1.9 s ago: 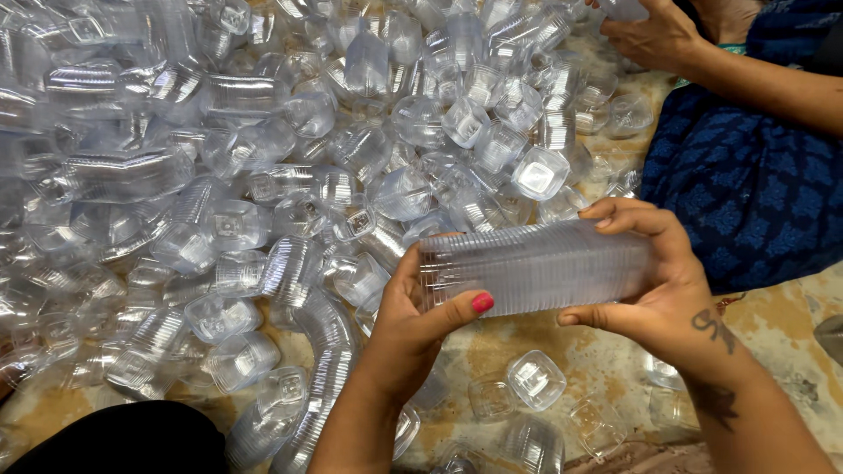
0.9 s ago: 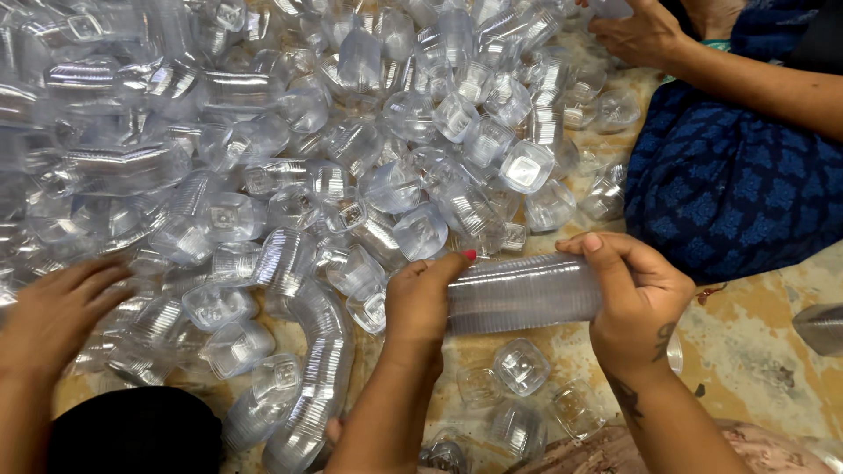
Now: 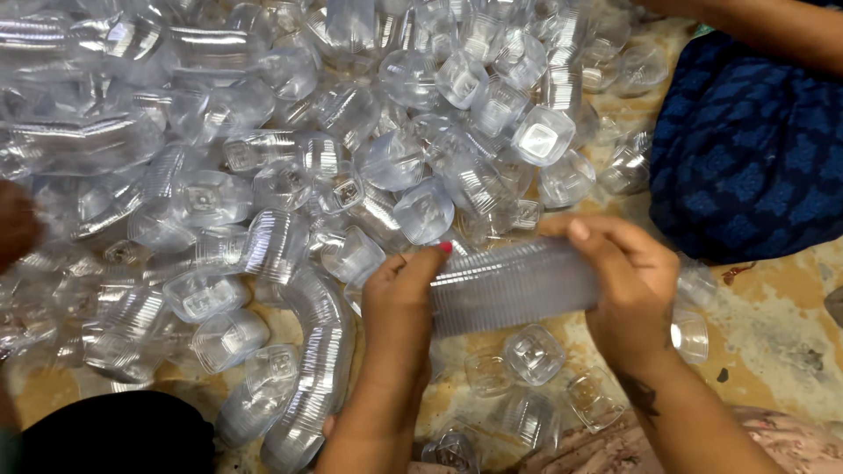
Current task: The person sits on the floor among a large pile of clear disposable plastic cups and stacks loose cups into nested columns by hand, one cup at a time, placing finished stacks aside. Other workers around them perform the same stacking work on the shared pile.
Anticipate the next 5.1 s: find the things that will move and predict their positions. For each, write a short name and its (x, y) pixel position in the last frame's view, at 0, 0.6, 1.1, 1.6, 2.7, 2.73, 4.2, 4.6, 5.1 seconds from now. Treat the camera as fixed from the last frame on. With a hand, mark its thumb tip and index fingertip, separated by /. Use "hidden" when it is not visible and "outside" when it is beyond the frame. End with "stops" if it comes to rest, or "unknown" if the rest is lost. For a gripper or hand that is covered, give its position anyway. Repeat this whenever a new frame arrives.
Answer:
long stack of clear cups: (511, 286) (489, 265) (492, 267) (492, 263) (493, 268) stops
left hand: (437, 251)/(440, 263) (417, 240)/(413, 255) (423, 240)/(415, 256) (425, 240)/(415, 254) (428, 245)/(418, 257) (428, 245)/(418, 258) (436, 249)/(422, 260) stops
right hand: (583, 226)/(556, 223) (564, 258)/(554, 213) (553, 260)/(549, 216) (554, 258)/(548, 214) (542, 259)/(545, 219) (541, 260)/(544, 219) (526, 266)/(539, 225) stops

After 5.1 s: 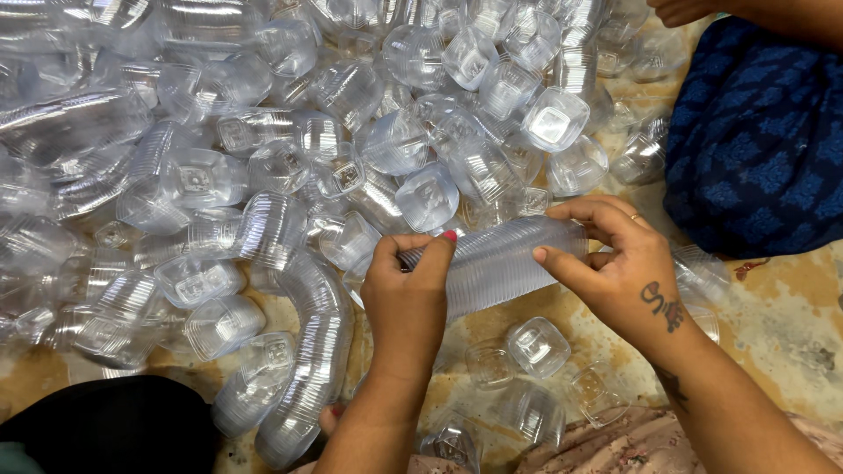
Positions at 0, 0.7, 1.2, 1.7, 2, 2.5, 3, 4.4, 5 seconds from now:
left hand: (446, 237)/(431, 249) (446, 240)/(433, 250) (446, 239)/(433, 250) (502, 263)/(446, 244) (501, 262)/(445, 243) (501, 262)/(445, 245) (509, 273)/(449, 243) stops

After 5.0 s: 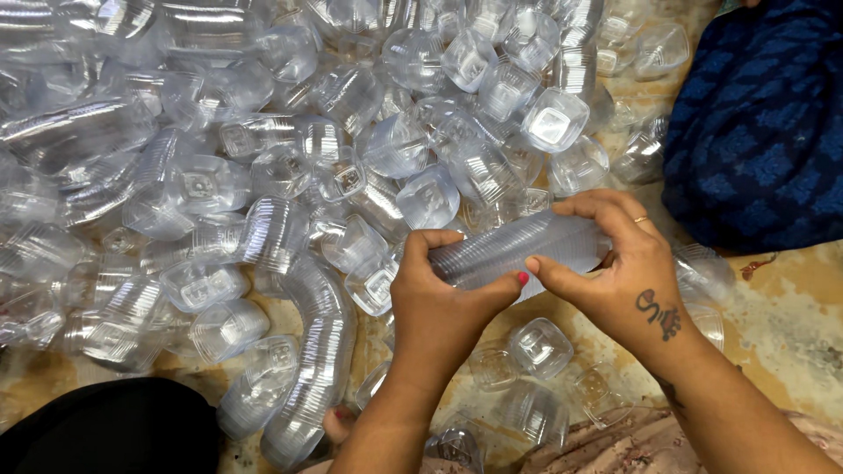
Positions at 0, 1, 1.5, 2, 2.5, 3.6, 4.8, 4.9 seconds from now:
long stack of clear cups: (520, 254) (518, 252) (519, 253) (525, 252) (526, 251) (529, 254) (595, 246) (593, 244)
left hand: (517, 275)/(455, 242) (523, 280)/(461, 240) (520, 280)/(460, 240) (524, 287)/(465, 240) (521, 286)/(464, 240) (523, 290)/(468, 239) (532, 315)/(505, 241) (528, 314)/(511, 241)
right hand: (535, 264)/(560, 209) (532, 265)/(558, 209) (530, 268)/(555, 213) (529, 270)/(556, 211) (524, 275)/(557, 207) (517, 286)/(551, 214) (554, 293)/(565, 206) (558, 306)/(563, 205)

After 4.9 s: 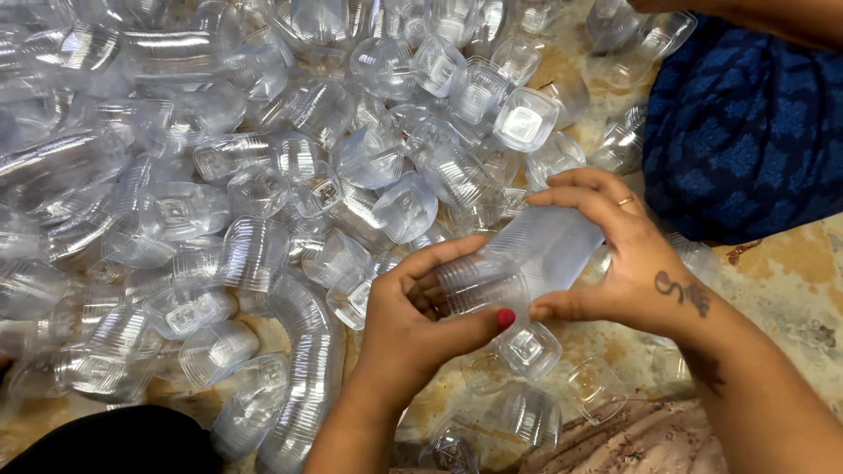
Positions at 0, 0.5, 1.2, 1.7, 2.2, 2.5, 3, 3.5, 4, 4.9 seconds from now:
long stack of clear cups: (547, 248) (660, 265) outside stops
short stack of clear cups: (477, 288) (453, 280) (460, 269) (483, 295) (551, 310) (559, 337) (545, 326) (490, 300) (528, 312) (540, 319)
few nested clear cups: (690, 259) (690, 259) (690, 259) (683, 288) (589, 315) hidden hidden hidden hidden hidden
left hand: (501, 318)/(485, 244) (471, 274)/(453, 237) (496, 290)/(431, 246) (517, 332)/(464, 264) (552, 361)/(541, 252) (582, 354)/(575, 290) (566, 303)/(532, 297) (493, 253)/(483, 265) (548, 298)/(507, 267) (544, 283)/(541, 285)
right hand: (536, 305)/(535, 203) outside (750, 272)/(829, 243) (693, 273)/(701, 250) (604, 301)/(584, 280) (605, 325)/(583, 326) (583, 293)/(568, 298) (533, 297)/(535, 249) (591, 274)/(545, 240) (592, 287)/(577, 204)

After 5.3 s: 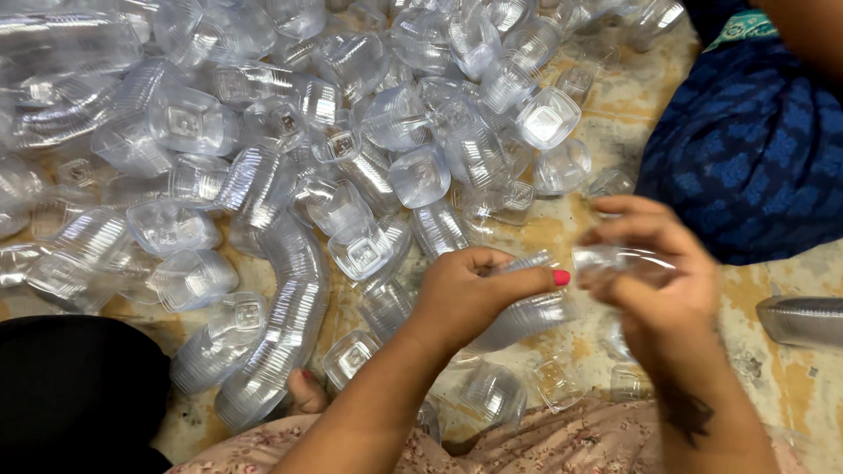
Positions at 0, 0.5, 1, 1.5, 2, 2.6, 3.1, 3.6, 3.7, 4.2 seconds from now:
short stack of clear cups: (522, 303) (515, 291) (478, 265) (432, 271) (468, 282) (471, 292) (519, 308) (517, 317) (516, 312) (513, 364)
clear plastic cup: (616, 334) (616, 334) (616, 334) (616, 334) (616, 334) (579, 324) (566, 294) hidden hidden hidden
single clear plastic cup: (619, 271) (596, 299) (744, 345) hidden hidden hidden hidden hidden hidden hidden
left hand: (551, 282)/(521, 288) (551, 313)/(506, 275) (515, 304)/(465, 250) (468, 285)/(443, 246) (500, 311)/(460, 254) (501, 323)/(460, 257) (545, 322)/(494, 288) (540, 291)/(520, 296) (530, 279)/(516, 294) (558, 293)/(536, 302)
right hand: (609, 284)/(608, 237) (570, 328)/(561, 320) (763, 393)/(752, 361) (635, 376)/(670, 313) (604, 335)/(602, 307) (568, 318)/(573, 296) (560, 301)/(545, 280) (572, 275)/(558, 254) (573, 263)/(549, 244) (584, 287)/(521, 275)

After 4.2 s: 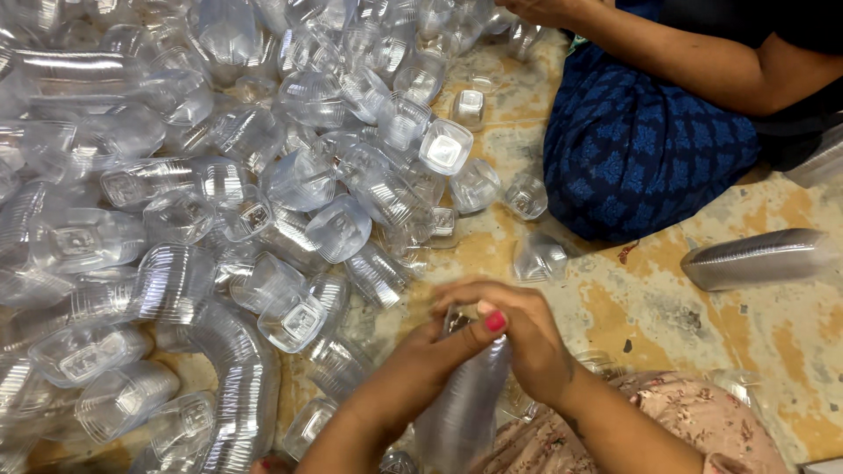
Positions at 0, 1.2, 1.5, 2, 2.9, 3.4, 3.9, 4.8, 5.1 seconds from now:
short stack of clear cups: (464, 388) (467, 308) (439, 321) (469, 345) (430, 270) (444, 314) (491, 295) (479, 254) (441, 221)
clear plastic cup: (540, 257) (486, 277) hidden hidden hidden hidden hidden hidden hidden
clear plastic cup: (526, 196) (526, 196) (526, 196) (500, 284) hidden hidden hidden hidden hidden
few nested clear cups: (463, 419) (463, 419) (463, 419) (463, 419) (463, 419) (514, 308) (535, 274) hidden hidden
left hand: (486, 310)/(479, 318) (508, 327)/(438, 302) (460, 285)/(431, 284) (462, 292)/(446, 316) (422, 243)/(403, 246) (413, 245)/(433, 268) (492, 320)/(437, 306) (488, 304)/(428, 243) (448, 255)/(397, 224)
right hand: (501, 300)/(452, 301) (492, 267)/(480, 256) (512, 255)/(518, 230) (533, 295)/(516, 281) (496, 390)/(469, 327) (504, 312)/(482, 298) (527, 273)/(507, 268) (560, 344)/(559, 293) (549, 410)/(554, 402)

